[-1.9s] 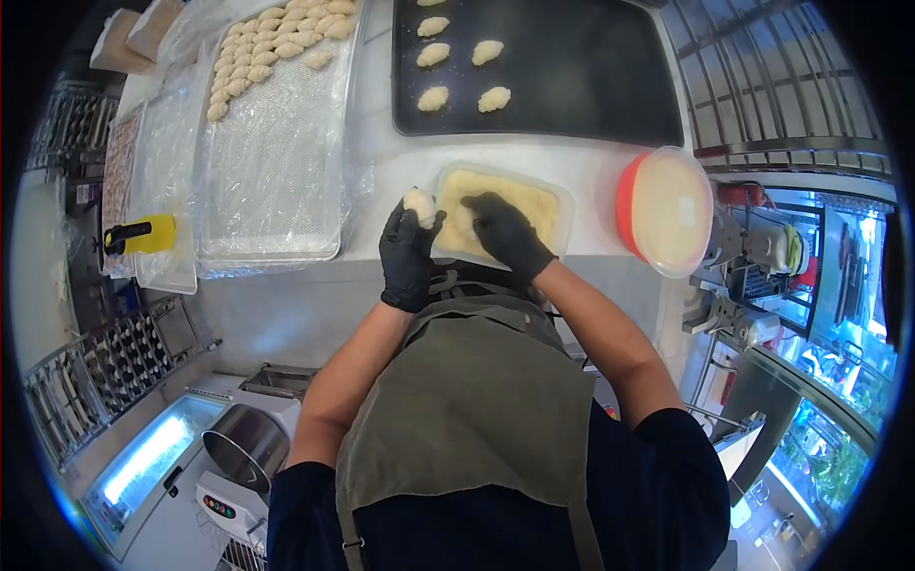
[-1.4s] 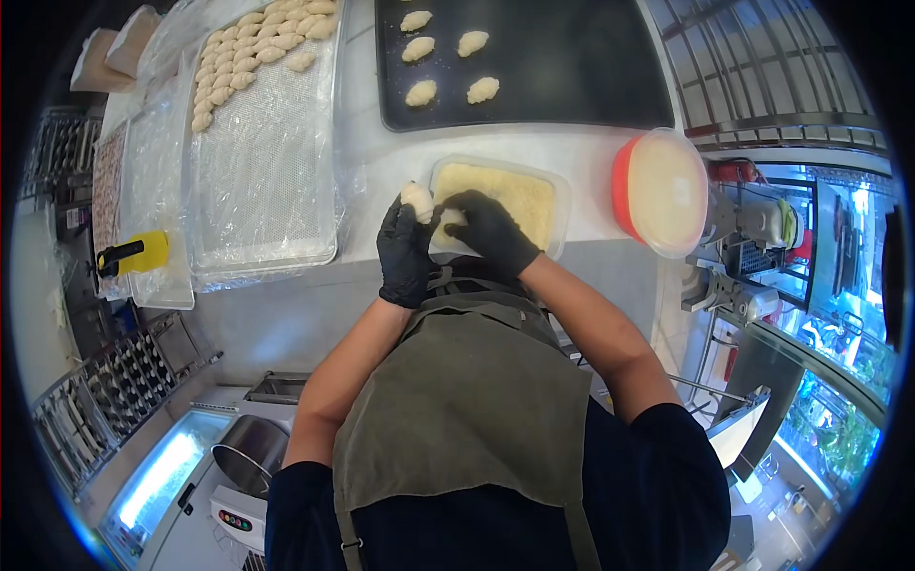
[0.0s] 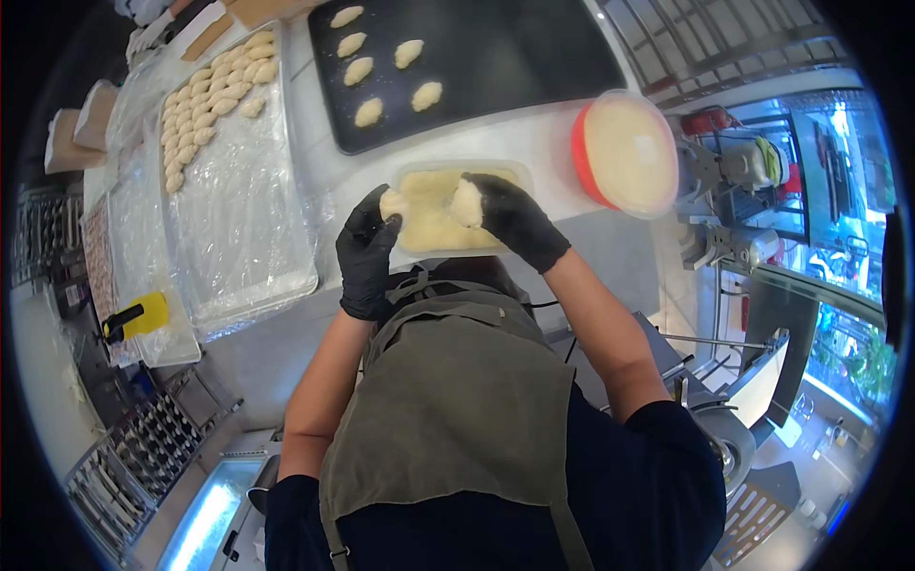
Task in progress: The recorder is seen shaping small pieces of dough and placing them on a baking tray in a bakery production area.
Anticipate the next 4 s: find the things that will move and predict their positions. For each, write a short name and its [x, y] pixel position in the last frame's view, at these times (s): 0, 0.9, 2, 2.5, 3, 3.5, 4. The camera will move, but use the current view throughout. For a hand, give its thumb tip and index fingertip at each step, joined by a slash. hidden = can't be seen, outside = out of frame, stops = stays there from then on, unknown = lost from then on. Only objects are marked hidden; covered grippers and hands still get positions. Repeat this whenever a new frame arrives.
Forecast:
small rolled dough piece: [466, 204] [444, 203] [437, 209] [443, 204] [408, 194] [413, 200] [425, 200]
left hand: [393, 220]/[382, 190] [448, 201]/[454, 178] [420, 206]/[437, 186] [430, 203]/[447, 187] [397, 197]/[412, 174] [411, 213]/[410, 183] [426, 212]/[428, 186]
right hand: [482, 211]/[464, 186] [467, 218]/[460, 178] [449, 209]/[433, 192] [453, 236]/[452, 187] [451, 237]/[445, 207] [439, 198]/[433, 186] [434, 226]/[433, 179]

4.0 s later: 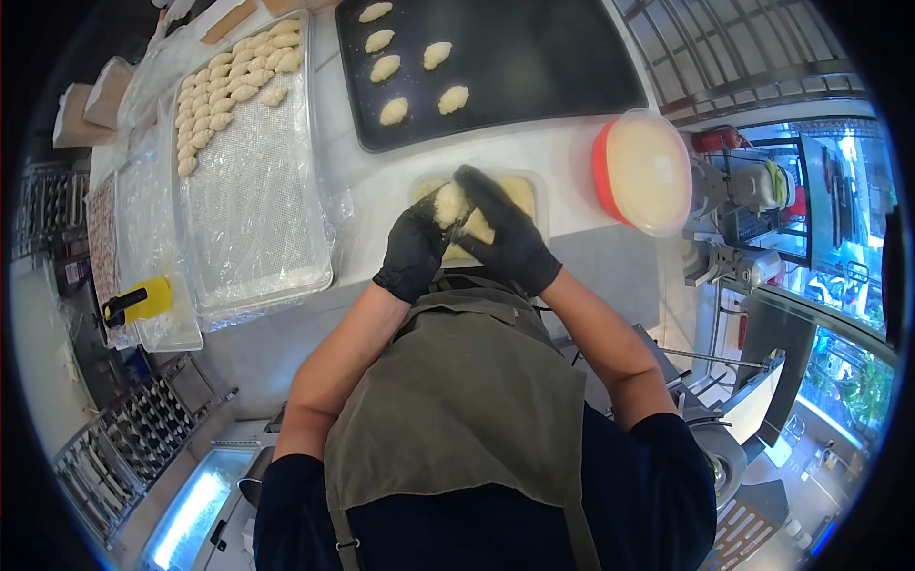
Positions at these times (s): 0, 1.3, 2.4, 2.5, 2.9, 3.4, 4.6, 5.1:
small rolled dough piece: [449, 204] [446, 221] [476, 221] [469, 221] [481, 198] [436, 19] hidden hidden
left hand: [448, 216]/[451, 191] [417, 196]/[446, 189] [424, 214]/[451, 199] [422, 217]/[448, 198] [444, 220]/[449, 199] [460, 270]/[475, 239] [437, 267]/[436, 240] [426, 244]/[414, 211]
right hand: [458, 231]/[460, 185] [459, 259]/[449, 205] [479, 239]/[461, 203] [478, 239]/[461, 202] [489, 213]/[468, 178] [440, 32]/[430, 14] [481, 232]/[471, 211] [460, 233]/[450, 210]

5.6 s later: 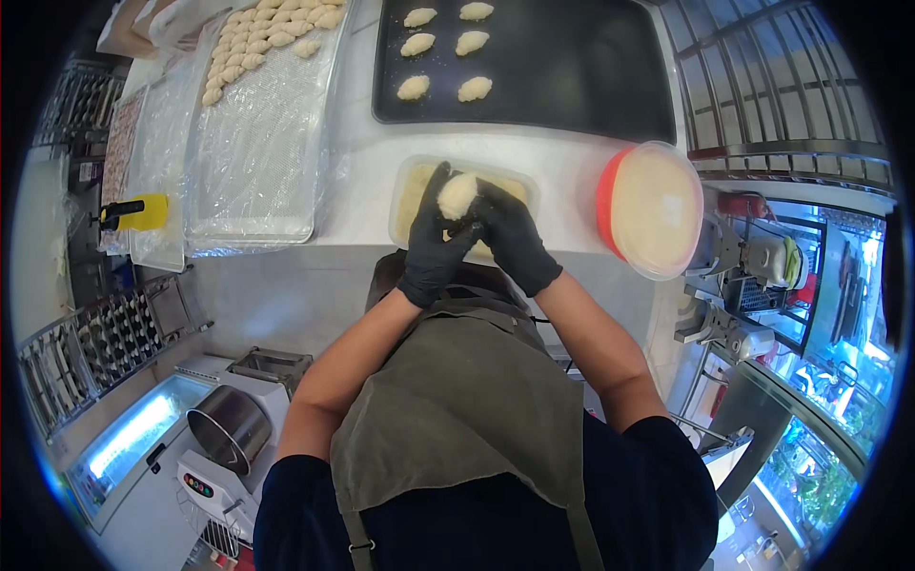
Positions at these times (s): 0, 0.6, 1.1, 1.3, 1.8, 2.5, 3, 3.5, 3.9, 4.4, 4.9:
small rolled dough piece: [457, 196] [427, 182] [443, 199] [444, 199] [450, 212] [454, 222] [527, 136] outside outside stops
small rolled dough piece: [306, 47] [306, 47] [306, 47] [306, 47] [306, 47] [306, 47] [306, 47] [306, 47] [314, 50] [242, 172] [254, 174]
left hand: [470, 228]/[446, 172] [431, 200]/[422, 153] [447, 219]/[452, 179] [443, 221]/[450, 179] [449, 235]/[456, 188] [458, 247]/[464, 193] [444, 240]/[443, 178] [274, 150]/[265, 124] [312, 66]/[318, 35] [252, 168]/[255, 148] [300, 168]/[284, 137]
right hand: [478, 210]/[464, 187] [462, 218]/[457, 195] [460, 211]/[453, 179] [467, 225]/[469, 182] [436, 267]/[433, 214] [460, 252]/[468, 199] [518, 154]/[518, 110] [496, 2]/outside [397, 8]/outside [343, 41]/[334, 22] [317, 19]/[317, 21]

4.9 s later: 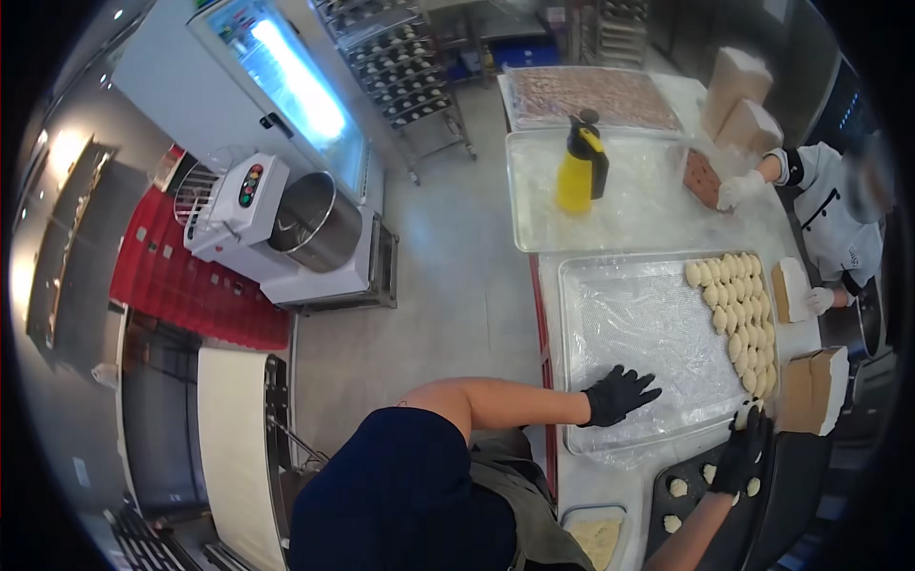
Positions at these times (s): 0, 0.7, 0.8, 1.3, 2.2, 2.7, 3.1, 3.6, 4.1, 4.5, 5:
small rolled dough piece: [630, 369] [623, 383] [623, 383] [623, 383] [623, 383] [623, 383] [621, 376] [628, 388] [628, 420] [610, 483] [597, 508]
small rolled dough piece: [745, 415] [627, 525] [621, 530] [606, 566] [606, 555] [604, 535] [590, 525] [584, 527] hidden hidden hidden
left hand: [627, 406]/[657, 391] [614, 512]/[628, 502] [606, 521]/[624, 514] [605, 547]/[616, 545] [594, 540]/[612, 538] [628, 426]/[653, 399] [606, 387]/[624, 360] [620, 398]/[640, 376] [629, 410]/[644, 409] [610, 488]/[630, 475] [599, 510]/[617, 501]
right hand: [750, 413]/[748, 401] [627, 535]/[631, 522] [620, 544]/[632, 524] outside/[620, 564] [597, 565]/[614, 555] [590, 536]/[613, 534] [578, 524]/[595, 518] [577, 519]/[593, 518] stops

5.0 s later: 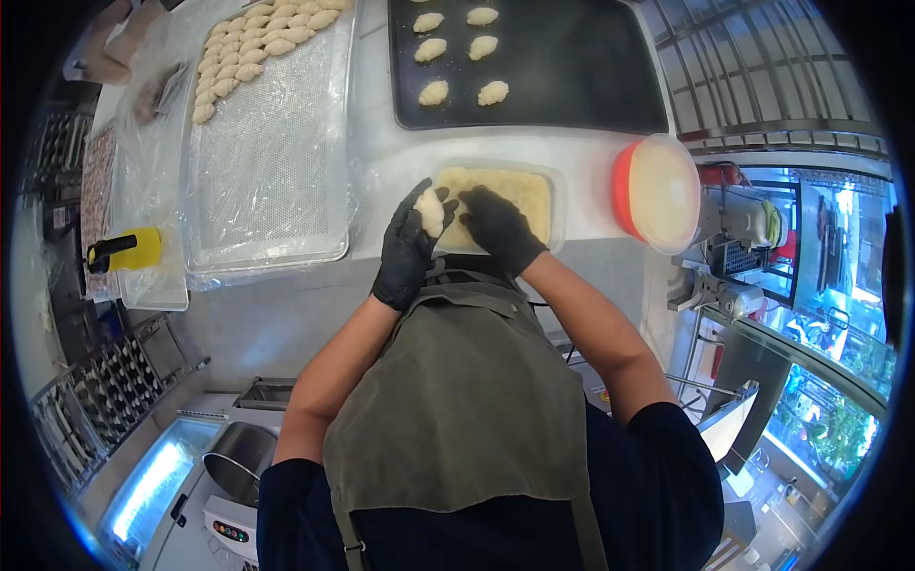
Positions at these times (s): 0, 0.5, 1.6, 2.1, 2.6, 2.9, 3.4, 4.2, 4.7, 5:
small rolled dough piece: [430, 211] [426, 211] [446, 215] [524, 224] hidden hidden hidden hidden hidden hidden
small rolled dough piece: hidden [462, 209] [526, 203] [569, 207] [492, 198] [418, 192] [434, 194] [467, 196] [477, 192] [477, 193]
left hand: [425, 213]/[428, 184] [415, 211]/[425, 184] [456, 226]/[456, 184] [506, 227]/[520, 199] [484, 221]/[486, 176] [431, 219]/[419, 174] [433, 214]/[426, 178] [477, 210]/[480, 177] stops
right hand: [463, 220]/[462, 198] [460, 222]/[459, 198] [534, 223]/[532, 192] [582, 226]/[584, 193] [500, 219]/[506, 175] [490, 204]/[495, 172] [472, 204]/[467, 186] [480, 235]/[481, 188] [487, 241]/[503, 184] [484, 239]/[499, 185]

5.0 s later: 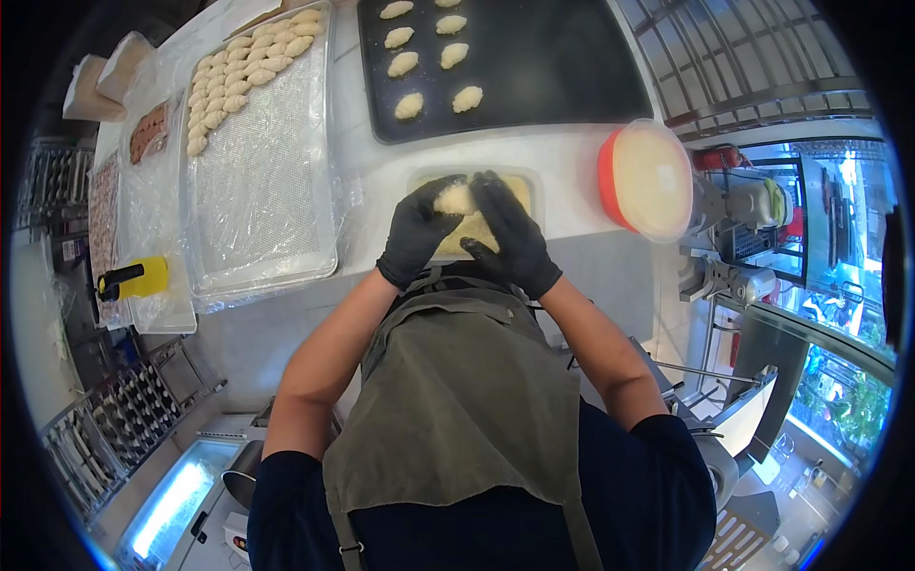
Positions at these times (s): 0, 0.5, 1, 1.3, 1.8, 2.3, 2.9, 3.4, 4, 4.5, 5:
small rolled dough piece: [455, 200] [451, 206] [448, 192] [430, 183] hidden hidden [449, 197] [476, 199] [516, 92] stops
left hand: [456, 223]/[457, 184] [455, 225]/[454, 181] [441, 217]/[443, 176] [426, 202]/[428, 167] [439, 215]/[446, 185] [444, 207]/[457, 187] [439, 212]/[450, 188] [458, 201]/[460, 173] [469, 240]/[470, 206] [469, 229]/[478, 199] [471, 220]/[471, 210]
right hand: [465, 244]/[474, 189] [467, 246]/[458, 202] [469, 231]/[481, 186] [465, 219]/[454, 202] [447, 212]/[439, 187] [452, 246]/[452, 198] [448, 239]/[472, 186] [476, 218]/[467, 170] [527, 102]/[504, 83] [569, 90]/[556, 63] [499, 228]/[494, 199]

